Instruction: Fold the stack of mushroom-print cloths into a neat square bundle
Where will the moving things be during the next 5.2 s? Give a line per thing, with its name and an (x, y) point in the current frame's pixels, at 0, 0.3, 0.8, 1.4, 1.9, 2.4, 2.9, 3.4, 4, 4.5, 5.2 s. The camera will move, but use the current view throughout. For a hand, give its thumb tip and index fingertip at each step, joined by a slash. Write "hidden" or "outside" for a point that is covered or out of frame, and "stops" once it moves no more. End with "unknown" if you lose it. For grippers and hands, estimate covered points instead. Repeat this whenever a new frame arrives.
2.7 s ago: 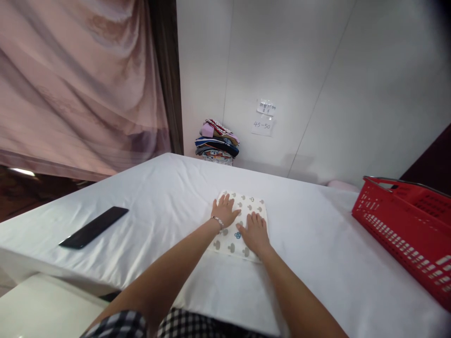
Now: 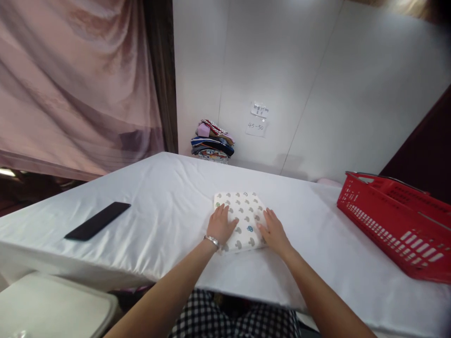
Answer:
folded mushroom-print cloth: (240, 219) (241, 218) (241, 220) (241, 223) (240, 223) (242, 220) (243, 220) (244, 221) (251, 222) stops
left hand: (236, 221)/(228, 208) (240, 226)/(232, 213) (235, 204)/(229, 196) (237, 206)/(231, 197) (231, 207)/(226, 198) (224, 221)/(215, 214) (227, 219)/(219, 218) (230, 223)/(223, 221) (234, 209)/(233, 202) (235, 201)/(231, 199) (239, 196)/(235, 196)
right hand: (260, 225)/(263, 212) (255, 229)/(258, 218) (256, 231)/(257, 218) (243, 203)/(247, 196) (244, 204)/(249, 197) (254, 207)/(258, 199) (262, 217)/(268, 216) (265, 214)/(267, 218) (252, 224)/(252, 213) (250, 225)/(250, 215) (251, 226)/(250, 216)

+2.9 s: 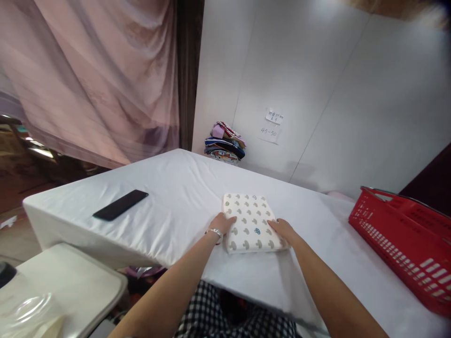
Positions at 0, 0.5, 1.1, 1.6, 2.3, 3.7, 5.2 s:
folded mushroom-print cloth: (250, 222) (251, 223) (258, 224) (259, 225) (257, 226) (258, 227) (255, 224)
left hand: (235, 218)/(226, 217) (238, 222)/(230, 220) (243, 210)/(242, 202) (243, 202)/(240, 200) (248, 198)/(244, 197) (270, 205)/(266, 197) (264, 219)/(258, 209)
right hand: (269, 221)/(275, 221) (273, 218)/(274, 224) (259, 226)/(260, 216) (257, 228)/(258, 218) (258, 228)/(257, 219) (258, 227)/(257, 217) (267, 218)/(270, 210)

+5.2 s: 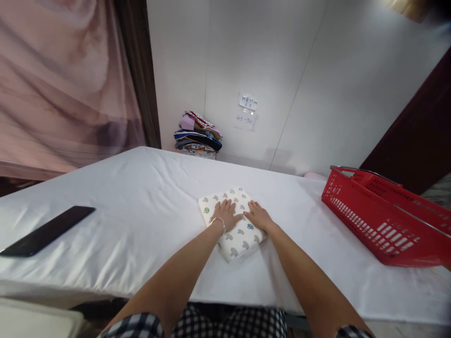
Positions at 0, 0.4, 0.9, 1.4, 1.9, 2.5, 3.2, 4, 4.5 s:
left hand: (242, 214)/(235, 204) (243, 213)/(236, 204) (227, 228)/(226, 219) (240, 257)/(244, 241) (216, 256)/(230, 240) (229, 237)/(227, 223) unknown
right hand: (245, 212)/(248, 203) (251, 215)/(251, 206) (265, 216)/(265, 212) (261, 214)/(262, 218) (259, 221)/(262, 227) (240, 213)/(240, 201) (236, 214)/(239, 204) (233, 200)/(237, 193) (236, 208)/(240, 200)

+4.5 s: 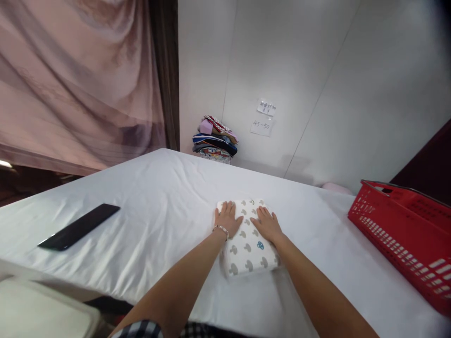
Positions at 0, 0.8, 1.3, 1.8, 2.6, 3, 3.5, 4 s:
folded mushroom-print cloth: (247, 235) (248, 232) (250, 233) (236, 228) (234, 226) stops
right hand: (253, 219)/(257, 209) (260, 228)/(263, 219) (272, 230)/(275, 220) (261, 239)/(270, 226) (269, 238)/(268, 231) (268, 233)/(272, 226) (266, 217)/(271, 213) (266, 215)/(266, 220)

